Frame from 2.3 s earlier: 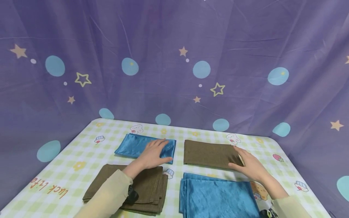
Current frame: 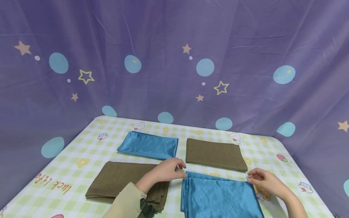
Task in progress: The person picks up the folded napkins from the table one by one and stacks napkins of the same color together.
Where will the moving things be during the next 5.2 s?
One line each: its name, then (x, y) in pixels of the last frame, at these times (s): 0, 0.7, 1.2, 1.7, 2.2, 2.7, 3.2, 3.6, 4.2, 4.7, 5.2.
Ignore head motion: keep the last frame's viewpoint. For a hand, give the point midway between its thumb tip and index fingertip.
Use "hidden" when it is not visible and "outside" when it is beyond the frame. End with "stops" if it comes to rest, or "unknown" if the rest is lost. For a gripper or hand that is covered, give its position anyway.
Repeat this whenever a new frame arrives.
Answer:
folded blue satin napkin: (221, 199) (221, 199) (221, 199) (221, 199) (221, 200) (221, 200) (219, 198) (218, 194) (214, 188) (211, 183) (209, 179)
left hand: (183, 172) (186, 176) (187, 181) (186, 183) (184, 186) (187, 184) (186, 181) (188, 175) (183, 168) (183, 162) (181, 158)
right hand: (243, 177) (241, 180) (241, 184) (241, 186) (240, 187) (240, 188) (240, 183) (237, 177) (235, 173) (233, 169) (233, 166)

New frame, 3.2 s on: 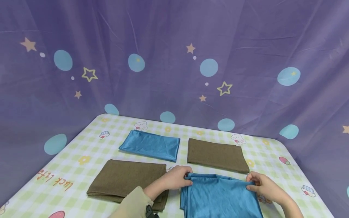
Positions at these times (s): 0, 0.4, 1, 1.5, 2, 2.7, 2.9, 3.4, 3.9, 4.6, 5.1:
folded blue satin napkin: (221, 199) (220, 195) (216, 189) (212, 184) (211, 180) (210, 173) (209, 170) (207, 162) (203, 158) (198, 150) (194, 145)
left hand: (188, 181) (189, 175) (185, 168) (184, 162) (183, 158) (182, 154) (180, 152) (178, 145) (173, 140) (167, 134) (162, 127)
right hand: (242, 185) (239, 178) (237, 174) (235, 170) (235, 168) (236, 164) (234, 162) (234, 157) (229, 152) (221, 143) (217, 137)

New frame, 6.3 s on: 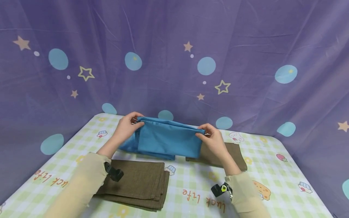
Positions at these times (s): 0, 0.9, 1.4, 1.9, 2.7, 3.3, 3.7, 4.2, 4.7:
folded blue satin napkin: (170, 139) (154, 136) (151, 136) (150, 137) (149, 139) (151, 140) stops
left hand: (140, 120) (128, 116) (125, 115) (125, 116) (129, 120) (131, 123) (130, 124) (131, 127) (129, 130)
right hand: (192, 132) (179, 131) (174, 131) (172, 132) (171, 133) (173, 136) (173, 137) (175, 139) (174, 144)

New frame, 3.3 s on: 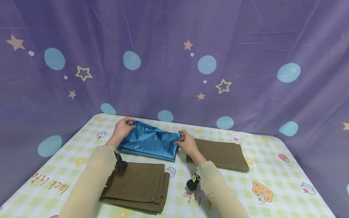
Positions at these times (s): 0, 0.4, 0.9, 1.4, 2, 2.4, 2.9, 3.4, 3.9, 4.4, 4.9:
left hand: (130, 123) (130, 125) (130, 127) (128, 131) (126, 134) (124, 141) (117, 153) (112, 162) (108, 166) stops
right hand: (173, 136) (173, 138) (175, 139) (174, 144) (172, 154) (166, 162) (159, 169) (157, 171) stops

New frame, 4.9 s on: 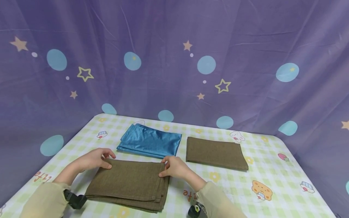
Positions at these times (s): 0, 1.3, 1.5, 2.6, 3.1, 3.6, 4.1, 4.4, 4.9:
folded brown napkin: (130, 184) (138, 178) (140, 177) (156, 167) (164, 163) (173, 159) (184, 156) (188, 155) (198, 153)
left hand: (110, 163) (114, 162) (116, 162) (128, 154) (136, 151) (144, 147) (154, 142) (160, 141) (169, 138)
right hand: (156, 169) (162, 158) (163, 157) (178, 149) (186, 146) (194, 142) (204, 140) (210, 139) (218, 137)

